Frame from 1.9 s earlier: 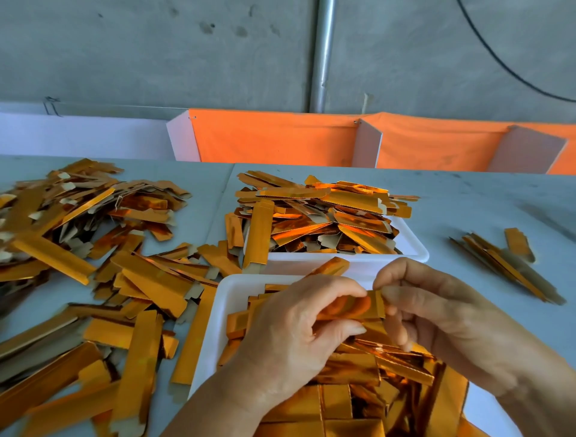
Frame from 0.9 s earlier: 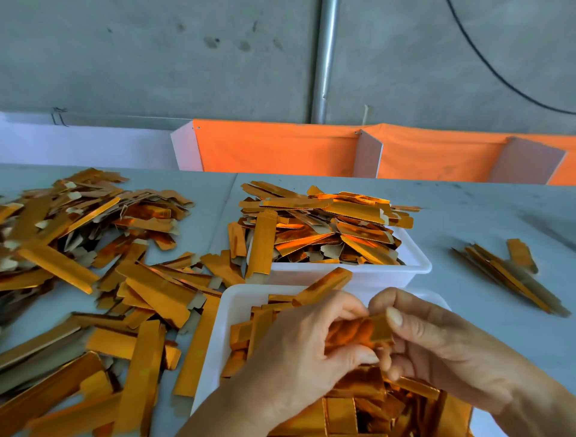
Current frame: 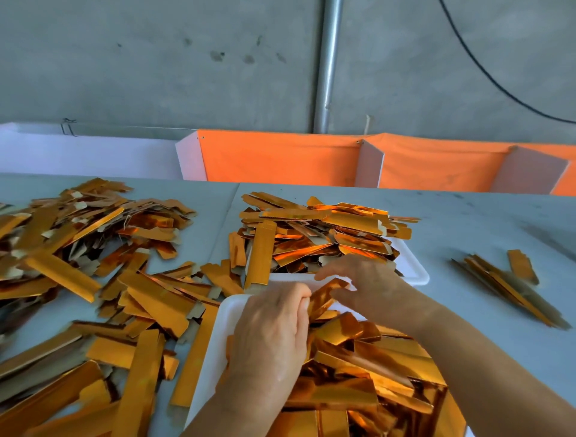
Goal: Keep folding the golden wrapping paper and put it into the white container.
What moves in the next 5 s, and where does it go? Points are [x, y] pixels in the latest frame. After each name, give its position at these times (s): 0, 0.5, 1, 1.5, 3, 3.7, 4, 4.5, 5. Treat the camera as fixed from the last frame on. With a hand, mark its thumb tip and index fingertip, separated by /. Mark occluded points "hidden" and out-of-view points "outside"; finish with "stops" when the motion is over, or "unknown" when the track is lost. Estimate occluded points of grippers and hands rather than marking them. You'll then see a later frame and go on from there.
folded golden paper sleeve: [324, 296] [320, 295] [337, 283] [326, 293] [331, 305] stops
golden paper sleeve with end flaps: [262, 253] [262, 253] [262, 253] [262, 253] [315, 250] [321, 264] [313, 256] [317, 259] [320, 261]
left hand: [307, 301]/[309, 302] [319, 306]/[318, 284] [338, 273]/[329, 265] [314, 266]/[315, 259] [299, 262]/[315, 226] [350, 280]/[330, 229] [334, 272]/[315, 220] [341, 273]/[322, 224] [336, 306]/[317, 261]
right hand: [327, 287]/[309, 275] [324, 302]/[310, 286] [347, 274]/[340, 267] [349, 270]/[338, 269] [351, 233]/[326, 232] [347, 257]/[336, 257] [352, 242]/[351, 231] [336, 256]/[343, 246] [334, 259]/[340, 252]

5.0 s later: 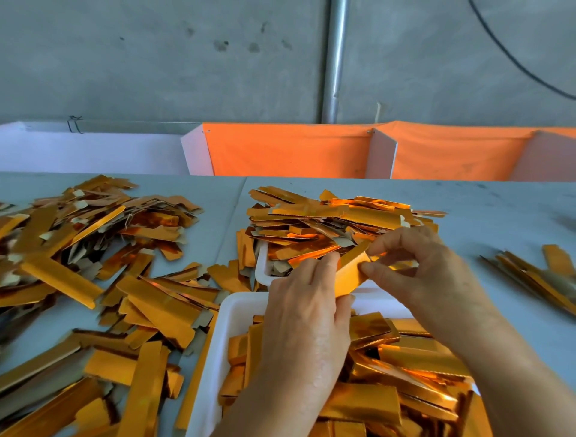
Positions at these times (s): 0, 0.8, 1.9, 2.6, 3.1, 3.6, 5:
golden paper sleeve with end flaps: [347, 273] [346, 281] [362, 281] [356, 292] [367, 304] [360, 288] [351, 298]
left hand: [360, 318]/[337, 267] [359, 286]/[343, 238] [370, 287]/[373, 248] [351, 285]/[357, 253] [358, 306]/[364, 265] [383, 298]/[374, 255] [370, 312]/[372, 274]
right hand: [357, 265]/[366, 257] [361, 276]/[353, 275] [370, 279]/[355, 281] [370, 269]/[376, 253] [384, 273]/[376, 273] [396, 270]/[384, 268] [376, 295]/[378, 289]

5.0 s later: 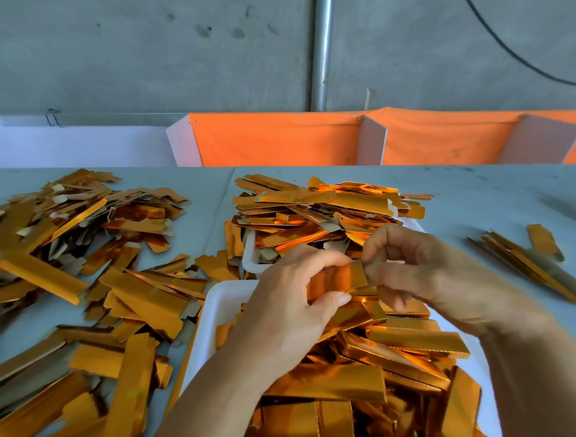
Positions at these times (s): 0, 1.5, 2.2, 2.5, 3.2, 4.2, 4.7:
golden paper sleeve with end flaps: [335, 280] [337, 285] [345, 277] [347, 280] [361, 285] [344, 267] [347, 277]
left hand: [355, 293]/[357, 255] [352, 293]/[362, 260] [347, 289]/[356, 249] [357, 291]/[365, 253] [375, 298]/[392, 265] [332, 274]/[350, 249] [368, 286]/[362, 241]
right hand: [361, 277]/[363, 270] [361, 284]/[357, 270] [363, 271]/[360, 260] [383, 267]/[367, 257] [356, 245]/[330, 261] [366, 248]/[356, 263] [370, 259]/[360, 270]

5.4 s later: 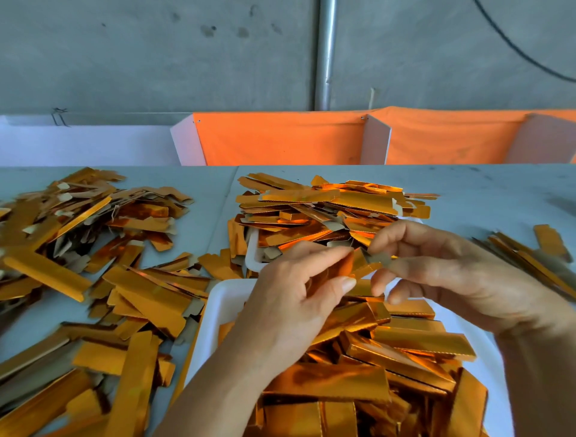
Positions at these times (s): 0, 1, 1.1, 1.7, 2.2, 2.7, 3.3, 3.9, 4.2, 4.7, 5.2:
golden paper sleeve with end flaps: [347, 268] [344, 280] [345, 280] [345, 281] [350, 277] [351, 279] [357, 323] [350, 325] stops
golden paper sleeve with end flaps: [299, 195] [299, 195] [299, 195] [299, 195] [299, 195] [299, 195] [299, 195] [299, 195] [316, 209] [361, 273] [362, 274]
left hand: [355, 275]/[359, 241] [360, 290]/[365, 260] [362, 291]/[367, 260] [359, 289]/[364, 268] [354, 284]/[366, 267] [352, 281]/[367, 264] [392, 342]/[381, 309] [343, 279]/[348, 285] [339, 269]/[346, 261] [350, 285]/[336, 256] [357, 280]/[338, 246]
right hand: [392, 272]/[372, 254] [387, 277]/[369, 263] [384, 282]/[368, 267] [372, 282]/[366, 268] [378, 267]/[364, 260] [386, 268]/[361, 256] [391, 231]/[382, 241] [328, 227]/[315, 200] [347, 206]/[330, 202] [371, 261]/[356, 257] [395, 237]/[376, 266]

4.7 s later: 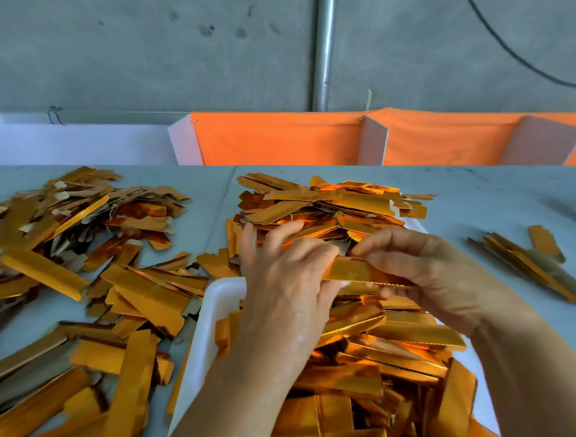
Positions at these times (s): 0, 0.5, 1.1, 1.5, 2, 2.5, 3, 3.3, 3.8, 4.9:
golden paper sleeve with end flaps: [360, 270] [361, 271] [346, 267] [336, 271] [348, 263] [355, 281] [345, 278] [343, 272] [336, 270] [333, 278]
left hand: [348, 283]/[334, 256] [355, 279]/[336, 245] [359, 276]/[352, 244] [359, 273]/[349, 237] [349, 264]/[348, 235] [339, 267]/[349, 275] [372, 285]/[365, 245] [360, 271]/[360, 236] [350, 272]/[354, 240] [356, 287]/[358, 251]
right hand: [369, 260]/[354, 256] [392, 236]/[374, 265] [387, 257]/[373, 241] [367, 261]/[348, 262] [374, 256]/[358, 252] [375, 244]/[365, 239] [368, 260]/[354, 247] [390, 258]/[374, 250] [377, 272]/[367, 248] [377, 248]/[357, 257]

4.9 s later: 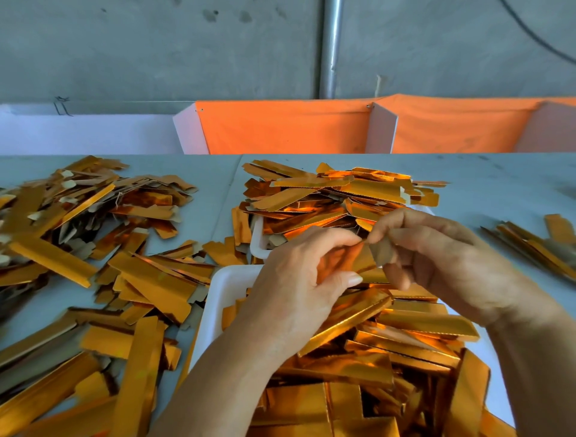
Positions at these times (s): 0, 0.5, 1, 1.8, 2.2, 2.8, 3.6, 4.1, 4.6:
left hand: [367, 274]/[368, 237] [368, 281]/[374, 242] [367, 281]/[375, 242] [362, 271]/[372, 254] [366, 271]/[376, 253] [364, 266]/[374, 247] stops
right hand: [390, 234]/[368, 243] [393, 274]/[375, 254] [378, 270]/[369, 253] [379, 251]/[370, 241] [392, 253]/[366, 240] [393, 251]/[374, 241] [382, 258]/[365, 242] [386, 262]/[372, 246] [378, 266]/[375, 245]

